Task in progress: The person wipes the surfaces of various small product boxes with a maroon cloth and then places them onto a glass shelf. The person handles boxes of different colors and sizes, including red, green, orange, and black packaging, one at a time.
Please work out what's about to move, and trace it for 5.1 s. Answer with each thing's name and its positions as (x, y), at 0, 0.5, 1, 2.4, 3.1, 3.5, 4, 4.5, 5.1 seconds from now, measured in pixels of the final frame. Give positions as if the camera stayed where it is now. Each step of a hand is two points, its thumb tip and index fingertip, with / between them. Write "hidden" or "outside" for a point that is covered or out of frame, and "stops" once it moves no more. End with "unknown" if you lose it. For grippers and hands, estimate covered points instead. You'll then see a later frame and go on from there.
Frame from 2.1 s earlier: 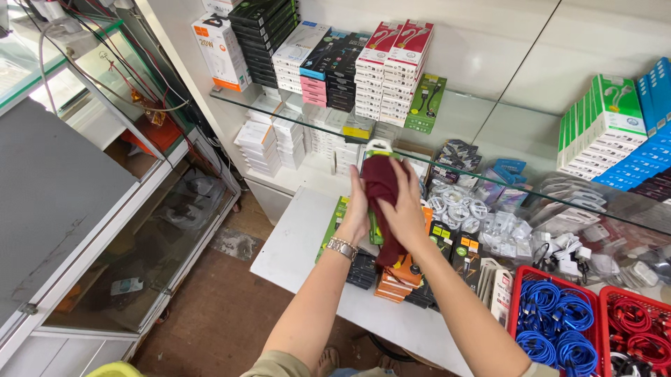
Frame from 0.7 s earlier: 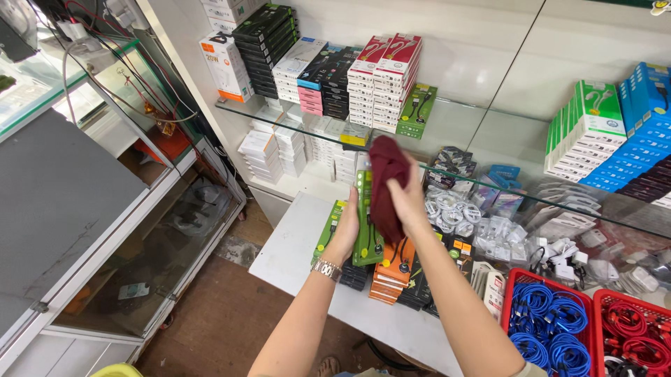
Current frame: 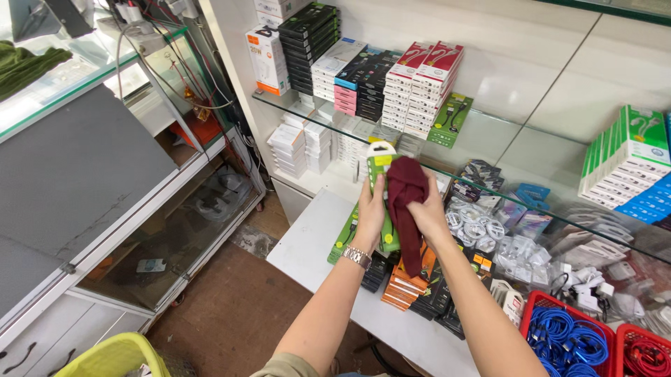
maroon cloth: (406, 199) (407, 222) (418, 208) (415, 230) (415, 230) (408, 241) (401, 239) (378, 204) (414, 179)
green cable box: (383, 201) (345, 193) (353, 198) (453, 111) stops
green cable box: (345, 235) (345, 235) (345, 235) (345, 235) (345, 235) (345, 235) (354, 222) (375, 199) (378, 203)
left hand: (379, 178)/(383, 172) (321, 181)/(335, 177) (333, 186)/(347, 183) (432, 135)/(433, 116) (405, 148)/(406, 140) (356, 200)/(350, 195) (356, 226)/(343, 219) (355, 173)/(373, 176) (385, 207)/(388, 184)
right hand: (408, 207)/(415, 170) (405, 225)/(408, 186) (419, 208)/(433, 176) (447, 132)/(461, 118) (428, 158)/(432, 149) (398, 217)/(403, 198) (405, 249)/(406, 210) (367, 211)/(386, 174) (415, 173)/(435, 155)

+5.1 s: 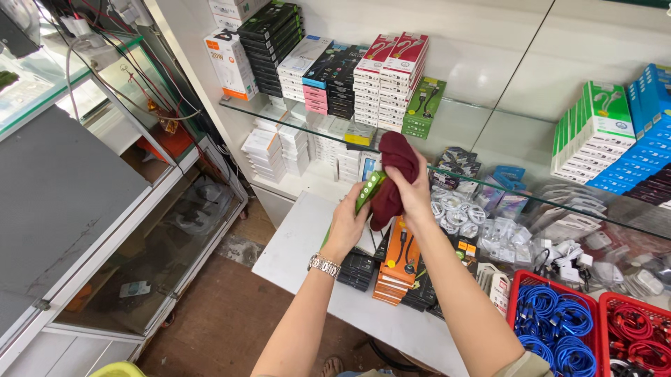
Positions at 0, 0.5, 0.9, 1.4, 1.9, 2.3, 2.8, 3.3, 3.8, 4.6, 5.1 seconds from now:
maroon cloth: (393, 173) (408, 180) (391, 191) (368, 199) (386, 242) (395, 247) (395, 247) (395, 247) (390, 248) (356, 213) (383, 179)
green cable box: (362, 199) (372, 194) (354, 181) (338, 196) (338, 193) (414, 156) (425, 99) (429, 91) stops
green cable box: hidden hidden hidden hidden hidden (335, 228) (335, 228) (335, 228) (343, 243) (364, 205) (356, 203)
left hand: (366, 205)/(367, 181) (367, 206)/(364, 183) (347, 174)/(342, 162) (325, 193)/(331, 189) (323, 186)/(318, 176) (401, 156)/(392, 141) (409, 130)/(407, 116) (410, 131)/(408, 115) (342, 215)/(331, 214) (335, 181)/(354, 183) (358, 209)/(357, 193)
right hand: (392, 168)/(411, 148) (404, 162)/(418, 154) (382, 183)/(401, 159) (374, 215)/(391, 179) (381, 234)/(385, 208) (417, 183)/(427, 160) (425, 128)/(437, 111) (422, 126)/(440, 103) (367, 217)/(376, 190) (349, 217)/(365, 177) (380, 172)/(398, 154)

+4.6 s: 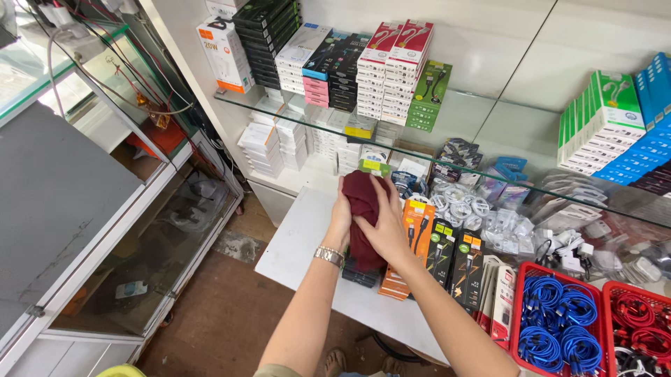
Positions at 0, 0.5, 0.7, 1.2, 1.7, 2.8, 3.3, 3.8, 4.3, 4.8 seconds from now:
maroon cloth: (363, 213) (391, 178) (397, 185) (402, 177) (369, 201) (405, 241) (405, 241) (405, 241) (405, 241) (394, 240)
green cable box: (369, 204) (363, 203) (366, 199) (370, 209) (330, 192) (362, 186) (430, 130) (436, 91) (439, 80) (439, 80)
left hand: (342, 181)/(362, 183) (370, 212)/(368, 195) (367, 213)/(364, 198) (374, 204)/(369, 194) (320, 193)/(322, 192) (359, 177)/(347, 163) (417, 147)/(413, 136) (428, 134)/(421, 110) (422, 125)/(417, 102) (351, 180)/(347, 175)
right hand: (359, 219)/(376, 179) (392, 173)/(409, 154) (398, 172)/(411, 155) (404, 168)/(410, 154) (372, 216)/(394, 184) (409, 206)/(403, 191) (439, 149)/(454, 132) (440, 119)/(447, 103) (440, 114)/(458, 89) (373, 207)/(380, 186)

